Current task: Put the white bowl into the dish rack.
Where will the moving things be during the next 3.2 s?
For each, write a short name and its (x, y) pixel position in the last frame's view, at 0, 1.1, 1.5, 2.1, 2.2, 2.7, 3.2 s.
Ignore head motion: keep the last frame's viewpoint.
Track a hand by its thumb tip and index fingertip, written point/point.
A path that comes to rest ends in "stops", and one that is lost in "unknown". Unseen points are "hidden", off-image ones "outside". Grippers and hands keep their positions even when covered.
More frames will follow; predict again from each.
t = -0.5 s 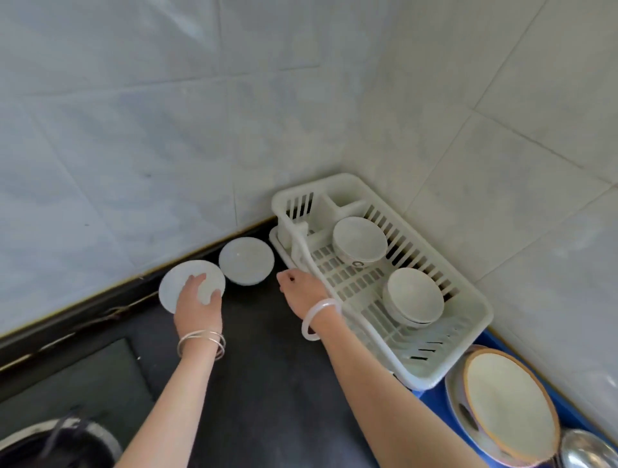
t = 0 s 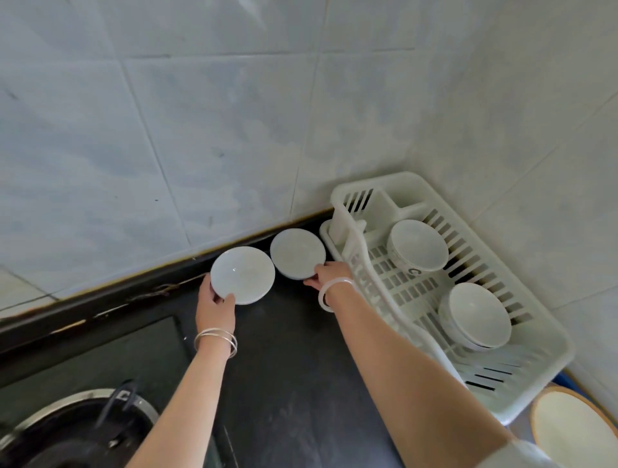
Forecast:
wide white bowl: (242, 275) (244, 280) (255, 280) (428, 265) (439, 273) (416, 296) (415, 299)
small white bowl: (297, 254) (243, 270) (254, 271) (432, 255) (443, 265) (419, 290) (419, 293)
left hand: (232, 298)/(211, 275) (218, 285)/(212, 272) (231, 285)/(225, 267) (399, 260)/(397, 239) (410, 267)/(412, 246) (392, 279)/(402, 269) (412, 279)/(406, 270)
right hand: (313, 270)/(313, 266) (271, 274)/(273, 272) (280, 252)/(278, 264) (472, 246)/(454, 259) (481, 260)/(463, 273) (441, 295)/(433, 309) (444, 304)/(437, 316)

